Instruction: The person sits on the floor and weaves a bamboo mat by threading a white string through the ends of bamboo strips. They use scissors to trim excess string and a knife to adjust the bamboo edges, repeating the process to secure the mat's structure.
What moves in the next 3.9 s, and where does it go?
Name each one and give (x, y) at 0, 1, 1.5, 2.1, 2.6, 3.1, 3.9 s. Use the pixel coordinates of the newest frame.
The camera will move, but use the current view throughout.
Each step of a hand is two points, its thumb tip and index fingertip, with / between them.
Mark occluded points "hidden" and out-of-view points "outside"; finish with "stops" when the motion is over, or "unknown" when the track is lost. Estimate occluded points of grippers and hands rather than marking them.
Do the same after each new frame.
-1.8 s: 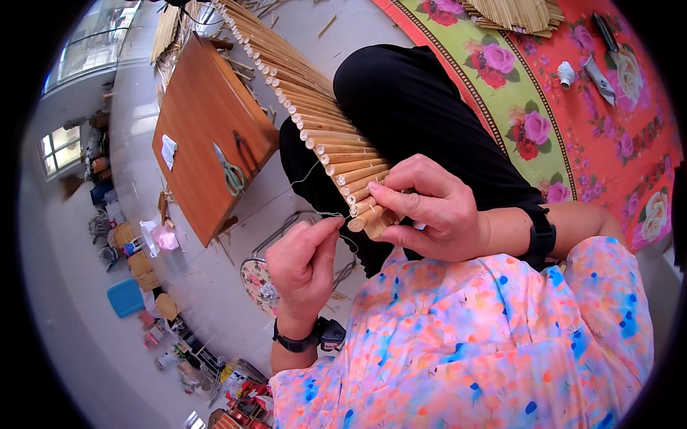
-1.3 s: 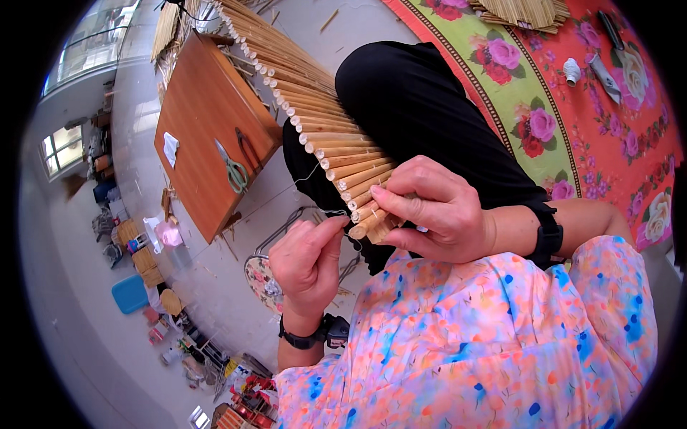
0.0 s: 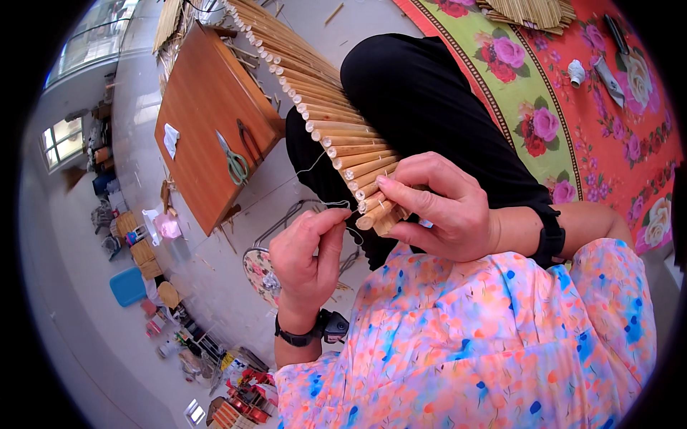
bamboo strip mat: (321, 107) (320, 103) (316, 107) (321, 107) (324, 108) (323, 113) (277, 100)
white string with needle: (339, 206) (341, 204) (332, 202) (310, 167) (312, 167) (309, 175) (310, 236)
left hand: (341, 222)/(343, 215) (343, 218)/(344, 209) (347, 217)/(349, 207) (354, 213)/(352, 207) (355, 207)/(337, 203) (358, 207)/(342, 190) (286, 255)/(261, 238)
right hand: (389, 232)/(382, 183) (394, 229)/(383, 182) (390, 228)/(380, 184) (386, 225)/(376, 179) (389, 224)/(380, 179) (396, 213)/(377, 184) (401, 162)/(375, 159)

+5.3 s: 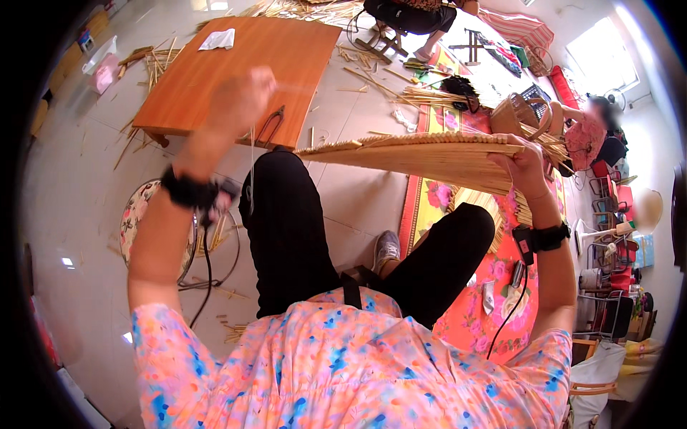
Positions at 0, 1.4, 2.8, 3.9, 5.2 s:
bamboo strip mat: (435, 161) (401, 129) (419, 152) (417, 163) (416, 178)
green-handled scissors: hidden hidden (240, 114) (251, 89) (148, 175)
left hand: (274, 83)/(267, 88) (365, 13)/outside (242, 127)/(232, 129) (262, 99)/(261, 98) (165, 175)/(168, 138)
right hand: (488, 157)/(493, 142) (480, 118)/(484, 111) (498, 131)/(490, 138) (512, 121)/(505, 123) (520, 140)/(527, 121)

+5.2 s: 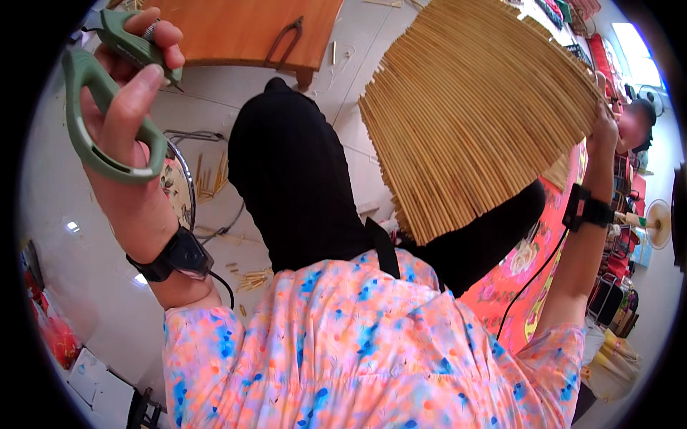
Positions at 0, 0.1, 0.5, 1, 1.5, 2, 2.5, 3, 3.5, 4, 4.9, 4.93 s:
bamboo strip mat: (472, 113) (475, 112) (483, 114) (473, 111) (482, 101) (478, 87) (485, 94) (485, 93) (489, 72) (492, 58) (489, 50) (489, 50)
green-handled scissors: (102, 70) (104, 61) (105, 42) (124, 41) outside (266, 11) (257, 19) stops
dark red pliers: (286, 41) (286, 41) (286, 41) (286, 41) (286, 41) (286, 41) (286, 41) (286, 41) (304, 33) (544, 71) (578, 82) (578, 82)
left hand: (150, 77)/(162, 17) (154, 76)/(165, 18) (160, 82)/(167, 23) (169, 84)/(168, 35) (303, 17)/outside (265, 26)/(245, 33) (253, 34)/(238, 31) (289, 29)/(277, 21) (309, 25)/(311, 31) (530, 99)/(523, 91) (566, 113)/(561, 96) (567, 114)/(561, 98)
right hand: (589, 109)/(599, 95) (601, 106)/(597, 103) (605, 119)/(604, 118) (602, 110)/(595, 113) (589, 94)/(586, 90) (592, 85)/(581, 86) (596, 95)/(588, 93) (592, 113)/(596, 106) (602, 87)/(579, 86) (602, 71)/(580, 81) stops

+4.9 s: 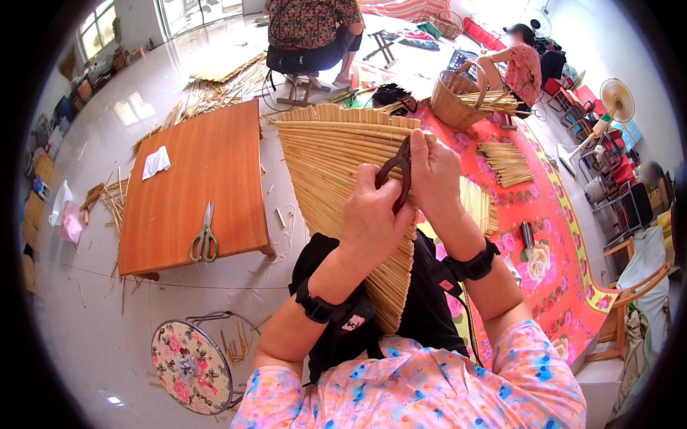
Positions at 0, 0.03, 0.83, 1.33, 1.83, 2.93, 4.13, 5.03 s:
bamboo strip mat: (346, 184) (346, 184) (355, 194) (355, 194) (355, 194) (369, 209) (367, 176) (374, 167)
dark red pliers: (396, 172) (397, 171) (299, 209) (252, 224) hidden (240, 229) stops
white string with needle: hidden hidden (339, 179) (387, 167) (374, 213) (389, 144) (355, 149) (207, 243)
left hand: (408, 202)/(394, 195) (408, 203)/(395, 196) (311, 252)/(300, 260) (263, 232)/(258, 232) (246, 220)/(239, 208) (379, 146)/(373, 142) (339, 166)/(331, 157) (195, 240)/(188, 231)
right hand: (416, 129)/(409, 151) (415, 129)/(409, 151) (391, 153)/(394, 132) (378, 191)/(373, 193) (363, 237)/(360, 234) (393, 170)/(402, 155) (360, 193)/(376, 168) (361, 201)/(376, 169)

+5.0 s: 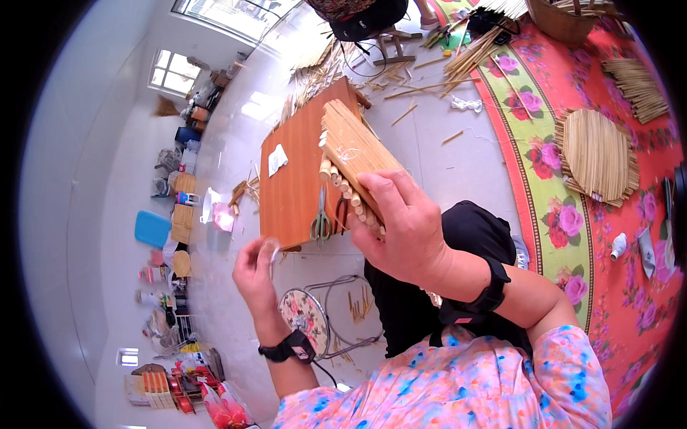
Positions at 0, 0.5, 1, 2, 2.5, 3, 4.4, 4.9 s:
bamboo strip mat: (370, 172) (372, 172) (391, 205) (391, 205) (384, 205) (376, 208) (346, 168) (357, 195)
white string with needle: (277, 249) (320, 217) (305, 228) (345, 201) (356, 148) (316, 227) (297, 283) (302, 268)
left hand: (265, 250)/(262, 243) (296, 211)/(298, 210) (289, 228)/(285, 221) (326, 193)/(327, 191) (341, 175)/(336, 163) (297, 224)/(297, 220) (279, 276)/(290, 272) (281, 240)/(288, 240)
right hand: (362, 215)/(364, 178) (365, 215)/(367, 175) (371, 145)/(372, 132) (393, 130)/(391, 138) (376, 119)/(377, 132) (373, 159)/(373, 153) (334, 201)/(326, 177) (343, 187)/(351, 159)

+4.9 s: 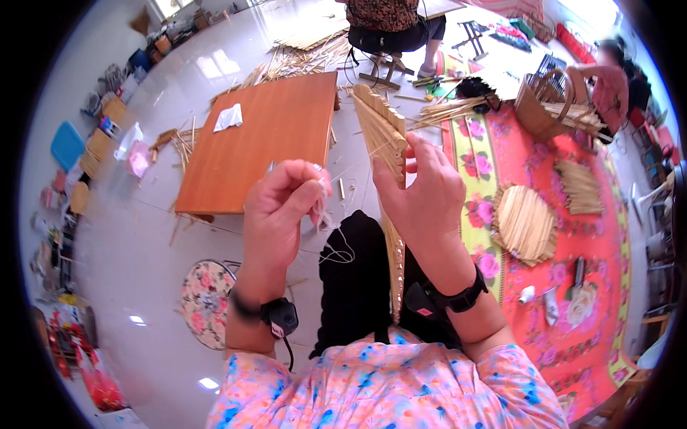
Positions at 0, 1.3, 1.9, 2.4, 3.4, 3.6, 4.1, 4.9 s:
bamboo strip mat: (386, 172) (398, 184) (395, 193) (401, 192) (401, 192) (401, 192) (402, 188) (404, 179)
white string with needle: (327, 220) (328, 192) (282, 254) (264, 198) (239, 263) (260, 259) (393, 189) (409, 185)
left hand: (316, 180)/(321, 183) (275, 183)/(279, 178) (261, 233)/(262, 231) (238, 181)/(256, 187) (167, 203)/(180, 203) (250, 217)/(256, 213) (370, 199)/(368, 198) (377, 193)/(389, 183)
right hand: (392, 158)/(408, 139) (447, 153)/(458, 172) (441, 185)/(453, 198) (446, 179)/(464, 170) (458, 210)/(471, 187) (465, 183)/(479, 167) (426, 189)/(442, 171) (439, 194)/(450, 188)

